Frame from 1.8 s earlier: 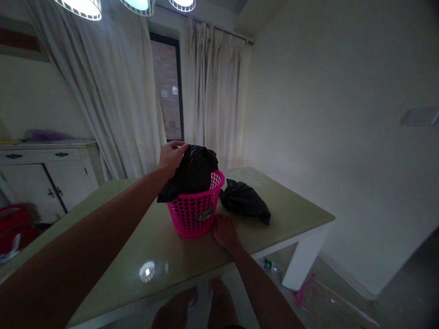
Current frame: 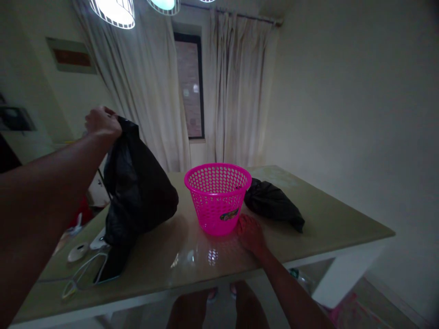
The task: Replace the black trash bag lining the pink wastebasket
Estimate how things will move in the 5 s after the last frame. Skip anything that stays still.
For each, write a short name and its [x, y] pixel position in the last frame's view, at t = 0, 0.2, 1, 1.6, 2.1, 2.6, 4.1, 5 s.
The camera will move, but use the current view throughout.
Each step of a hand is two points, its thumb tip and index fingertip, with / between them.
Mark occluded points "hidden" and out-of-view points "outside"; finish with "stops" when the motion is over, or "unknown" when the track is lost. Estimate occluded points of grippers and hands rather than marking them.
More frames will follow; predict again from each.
small black trash bag: [272, 202] [272, 202] [272, 202] [272, 202] [295, 174] [256, 133] [222, 196] [225, 193]
pink perforated wastebasket: [218, 199] [218, 199] [218, 199] [221, 208] [225, 220] [229, 248] stops
right hand: [239, 223]/[237, 218] [240, 223]/[238, 217] [240, 222]/[239, 217] [270, 215]/[272, 197] [309, 149]/[302, 145] [303, 86]/[291, 84] [239, 202]/[229, 197] [246, 175]/[242, 177]

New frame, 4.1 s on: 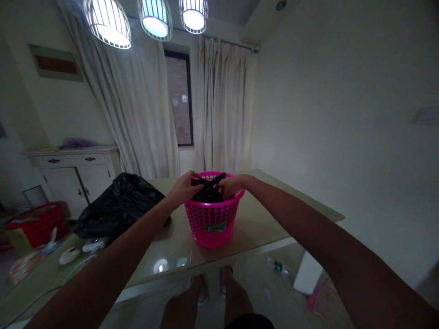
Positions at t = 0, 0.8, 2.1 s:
left hand: [202, 185]/[200, 178] [189, 184]/[192, 181] [190, 172]/[185, 175]
right hand: [224, 197]/[216, 193] [230, 174]/[227, 177] [234, 172]/[230, 173]

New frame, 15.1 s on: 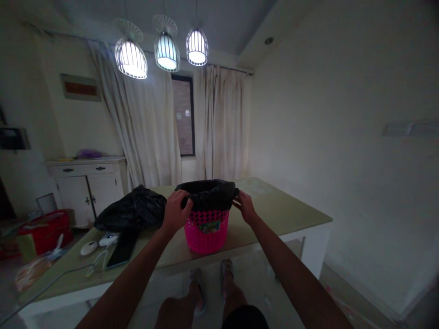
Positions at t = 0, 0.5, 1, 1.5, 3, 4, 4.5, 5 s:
small black trash bag: [207, 196] [207, 196] [215, 197] [213, 184] [216, 191] [219, 187] [213, 190] [216, 192]
left hand: [191, 198]/[191, 201] [197, 203]/[196, 210] [212, 207]/[209, 210] [195, 196]/[198, 191] [209, 189]/[206, 175] [214, 181]/[209, 174] [193, 162]/[204, 170] [222, 176]/[219, 169]
right hand: [234, 189]/[231, 192] [232, 187]/[229, 179] [205, 175]/[205, 179] [231, 142]/[228, 148] [195, 184]/[196, 185] [230, 159]/[215, 169] [216, 172]/[217, 180] [200, 174]/[202, 170]

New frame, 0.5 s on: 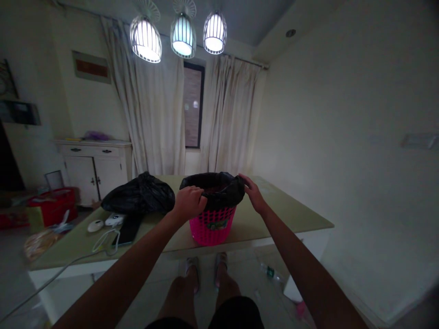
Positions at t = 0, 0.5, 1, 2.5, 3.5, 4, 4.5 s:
small black trash bag: [213, 190] [222, 191] [222, 178] [223, 186] [227, 182] [220, 184] [224, 187]
left hand: [203, 196]/[201, 202] [218, 201]/[214, 204] [202, 188]/[205, 184] [219, 183]/[216, 169] [222, 176]/[217, 168] [203, 154]/[212, 163] [230, 172]/[228, 164]
right hand: [239, 184]/[236, 176] [213, 168]/[212, 173] [244, 138]/[239, 144] [202, 177]/[203, 178] [241, 155]/[224, 164] [225, 167]/[225, 175] [210, 167]/[211, 163]

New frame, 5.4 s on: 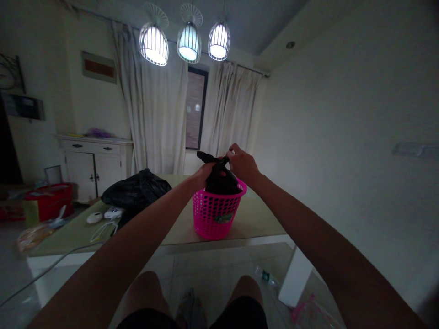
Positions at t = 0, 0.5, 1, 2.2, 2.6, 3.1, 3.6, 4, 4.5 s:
small black trash bag: [221, 181] [215, 181] [215, 184] [218, 184] [220, 184] [216, 183] [217, 187] [225, 177] [268, 154]
right hand: [231, 158]/[227, 159] [209, 164]/[204, 162] [210, 175]/[207, 165] [219, 179]/[213, 175] [223, 179]/[217, 175] [215, 175]/[213, 170] [231, 172]/[229, 173] [222, 168]/[222, 166] [282, 150]/[287, 141]

